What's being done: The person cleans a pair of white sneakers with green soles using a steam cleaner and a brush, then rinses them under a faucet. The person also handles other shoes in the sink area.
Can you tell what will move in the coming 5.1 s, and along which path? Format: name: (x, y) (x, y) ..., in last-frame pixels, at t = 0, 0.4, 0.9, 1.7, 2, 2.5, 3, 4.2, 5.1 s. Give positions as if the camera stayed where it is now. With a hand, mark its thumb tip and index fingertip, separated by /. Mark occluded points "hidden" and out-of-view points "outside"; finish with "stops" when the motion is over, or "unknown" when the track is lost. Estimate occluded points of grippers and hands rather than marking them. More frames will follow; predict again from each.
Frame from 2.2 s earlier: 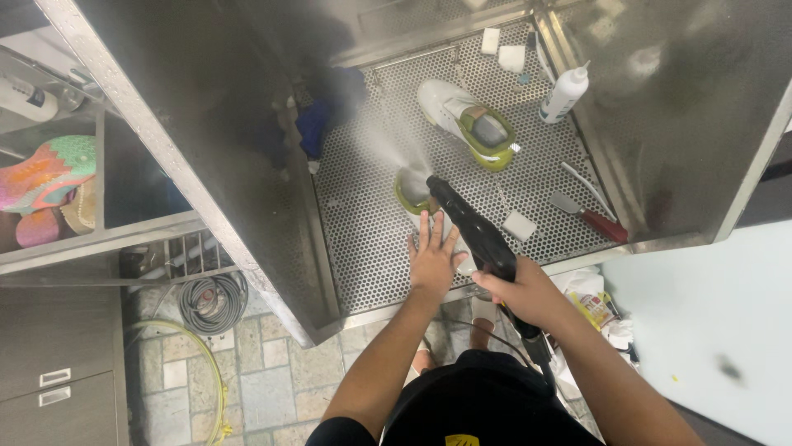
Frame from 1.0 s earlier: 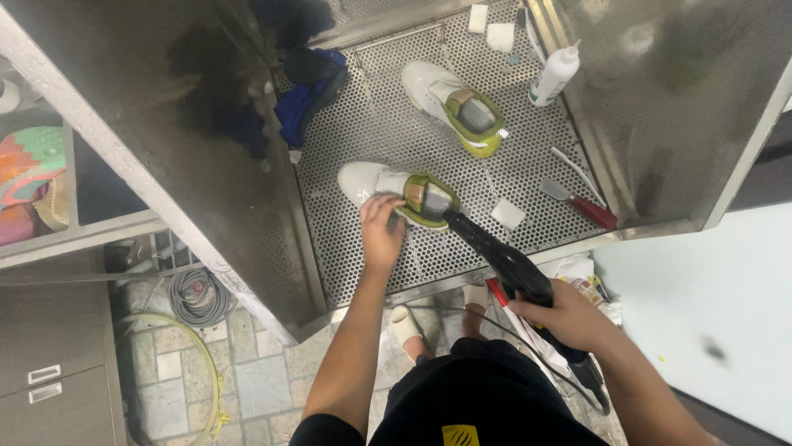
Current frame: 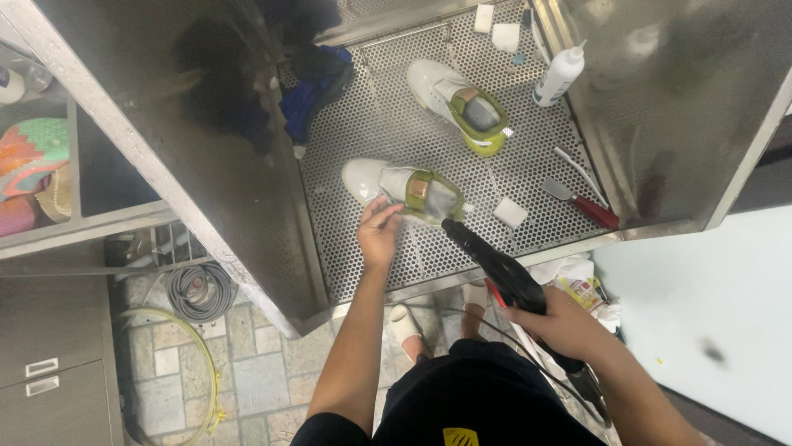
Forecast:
white sneaker with green heel: (401, 192) (400, 192) (398, 182) (396, 212) (392, 211) (391, 169) (393, 172) (392, 168) (377, 179)
black spray gun with yellow trigger: (510, 276) (513, 272) (535, 265) (534, 265) (529, 270) (525, 271) (509, 251) (519, 261) (614, 230)
left hand: (399, 217)/(399, 206) (407, 217)/(395, 196) (392, 185)/(378, 176) (387, 203)/(397, 182) (431, 225)/(382, 194) (404, 210)/(374, 170) (407, 213)/(375, 174) (407, 211)/(375, 172) (410, 210)/(356, 196)
right hand: (506, 315)/(525, 324) (510, 314)/(517, 315) (526, 306)/(530, 307) (526, 303)/(532, 306) (524, 307)/(531, 312) (519, 307)/(528, 312) (501, 287)/(510, 298) (512, 297)/(523, 306) (604, 257)/(604, 261)

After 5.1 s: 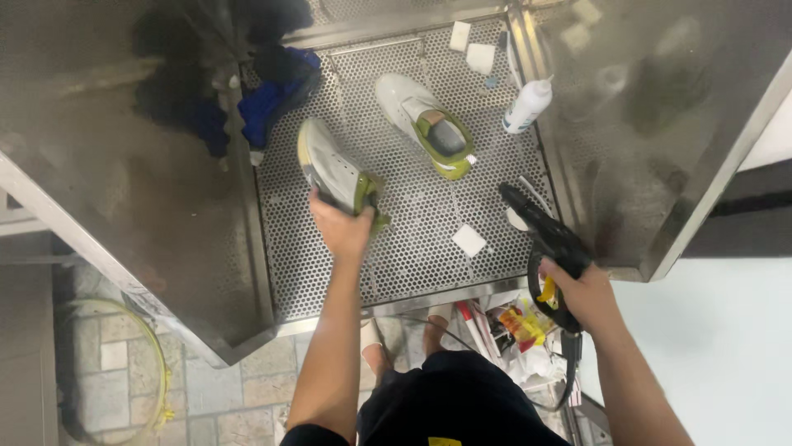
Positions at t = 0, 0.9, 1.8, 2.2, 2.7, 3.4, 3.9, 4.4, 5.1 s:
white sneaker with green heel: (337, 175) (395, 236) (382, 230) (390, 229) (389, 229) (391, 233) (390, 235) (384, 237) (380, 237)
black spray gun with yellow trigger: (559, 243) (583, 210) (463, 257) (449, 245) (466, 235) (461, 229) (445, 227) (472, 227) (468, 234)
left hand: (367, 208)/(314, 190) (382, 221)/(372, 214) (452, 263)/(456, 208) (460, 228)/(458, 206) (452, 234)/(456, 207) (455, 239)/(452, 205) (452, 245)/(449, 218) (447, 245)/(447, 208) (443, 246)/(440, 209)
right hand: (547, 267)/(550, 272) (571, 234)/(576, 246) (465, 290)/(487, 282) (450, 275)/(467, 269) (475, 264)/(489, 263) (488, 247)/(487, 239) (470, 242)/(475, 238) (488, 251)/(495, 253) (478, 256)/(478, 246)

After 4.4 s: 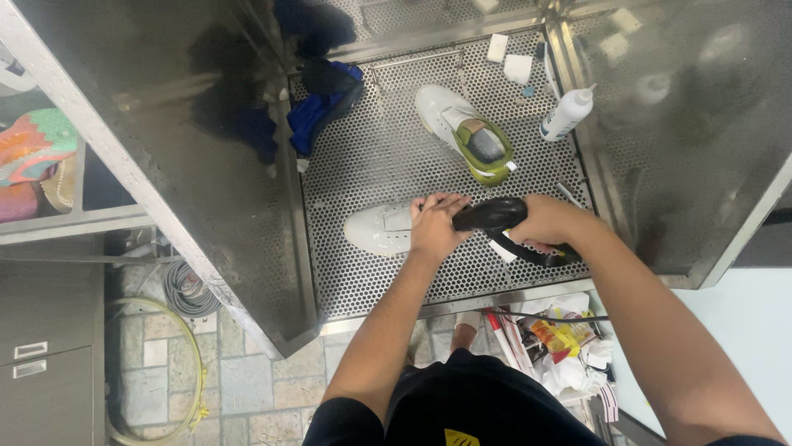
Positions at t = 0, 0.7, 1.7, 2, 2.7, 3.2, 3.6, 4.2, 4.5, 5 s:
white sneaker with green heel: (406, 229) (402, 230) (404, 229) (403, 228) (405, 219) (423, 230) (428, 224) (409, 218) (406, 213) (426, 236)
black spray gun with yellow trigger: (497, 216) (492, 222) (472, 232) (475, 224) (556, 241) (583, 219) (578, 224) (566, 241) (554, 245) (501, 255)
left hand: (470, 235)/(468, 198) (467, 236)/(462, 199) (461, 220)/(467, 194) (462, 233)/(466, 203) (419, 249)/(395, 193) (402, 213)/(429, 222) (405, 210)/(421, 212) (394, 234)/(411, 203) (398, 233)/(409, 199) (443, 254)/(396, 224)
right hand: (515, 239)/(522, 241) (504, 244)/(503, 234) (490, 255)/(494, 245) (493, 245)/(498, 234) (555, 275)/(554, 252) (574, 271)/(563, 239) (584, 277)/(559, 241) (567, 273)/(558, 277) (555, 279)/(551, 282) (502, 287)/(509, 275)

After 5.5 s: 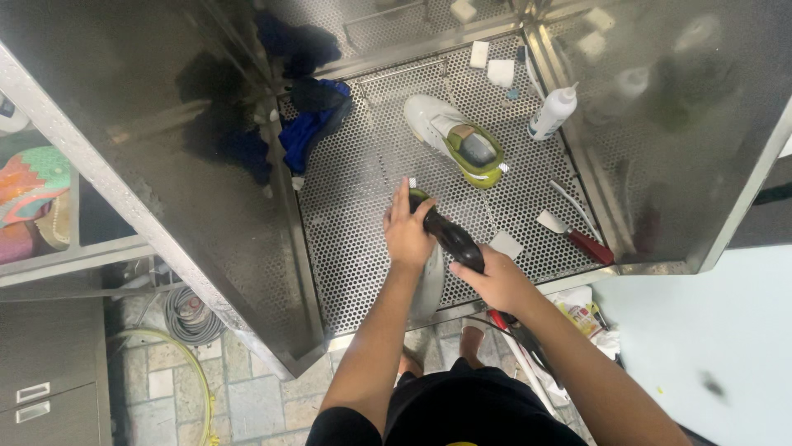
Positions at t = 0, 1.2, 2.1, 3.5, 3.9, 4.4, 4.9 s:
black spray gun with yellow trigger: (459, 244) (461, 232) (460, 243) (460, 237) (466, 225) (460, 240) (468, 217)
right hand: (452, 268)/(463, 263) (457, 258)/(471, 268) (453, 262)/(461, 272) (452, 258)/(458, 268) (461, 247)/(472, 255) (451, 261)/(460, 273) (463, 237)/(478, 246)

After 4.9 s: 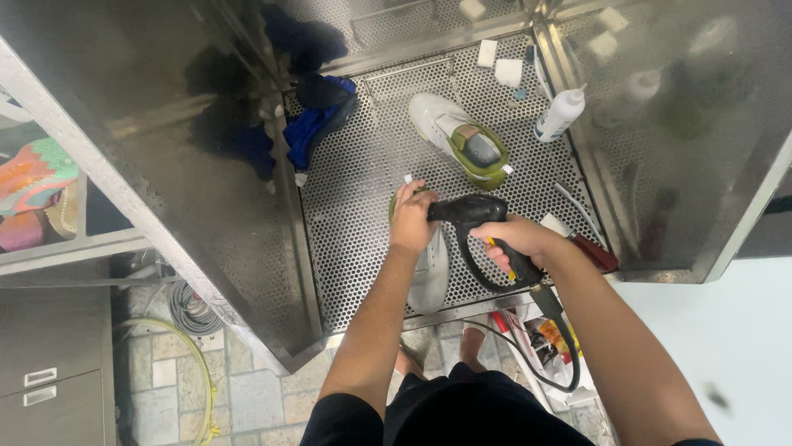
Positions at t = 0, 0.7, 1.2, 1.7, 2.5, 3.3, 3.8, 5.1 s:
white sneaker with green heel: (423, 248) (421, 249) (422, 248) (433, 249) (450, 243) (420, 227) (420, 239) (397, 227)
black spray gun with yellow trigger: (478, 212) (474, 215) (483, 232) (553, 253) (550, 255) (547, 245) (544, 243) (556, 244)
left hand: (436, 218)/(439, 200) (435, 220)/(436, 204) (433, 221)/(425, 191) (446, 253)/(411, 240) (411, 238)/(457, 230) (413, 238)/(389, 213) (427, 248)/(394, 231) (412, 194)/(405, 192)
right hand: (472, 232)/(487, 241) (468, 235)/(483, 243) (476, 262)/(478, 264) (543, 282)/(541, 279) (541, 286)/(536, 282) (539, 278)/(536, 271) (536, 275)/(534, 268) (549, 275)/(547, 268)

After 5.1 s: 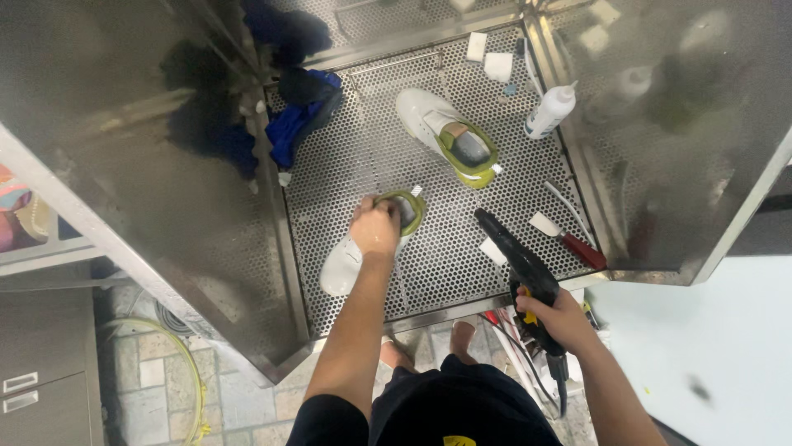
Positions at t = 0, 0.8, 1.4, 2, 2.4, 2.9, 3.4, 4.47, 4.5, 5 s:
white sneaker with green heel: (369, 242) (364, 283) (346, 298) (346, 298) (346, 298) (346, 298) (346, 298) (359, 305) (359, 304) (369, 344)
white sneaker with green heel: (447, 136) (447, 136) (412, 173) (435, 232) (411, 230) (411, 229) (411, 228) (428, 243) (428, 243) (437, 253)
black spray gun with yellow trigger: (531, 271) (585, 230) (549, 221) (602, 245) (541, 282) (481, 277) (488, 282) (582, 241) (576, 236) (560, 223)
left hand: (396, 209)/(389, 207) (365, 282)/(347, 256) (458, 217)/(438, 190) (483, 281)/(454, 250) (474, 286)/(463, 222) (470, 264)/(470, 239) (470, 271)/(471, 243) (407, 309)/(374, 306) (407, 312)/(375, 312) (359, 338)/(378, 319)
right hand: (520, 301)/(521, 294) (584, 249)/(598, 238) (553, 260)/(552, 252) (602, 269)/(585, 270) (540, 318)/(544, 323) (477, 303)/(494, 311) (486, 310)/(499, 314) (574, 266)/(572, 265) (569, 259)/(569, 259) (459, 300)/(467, 279)

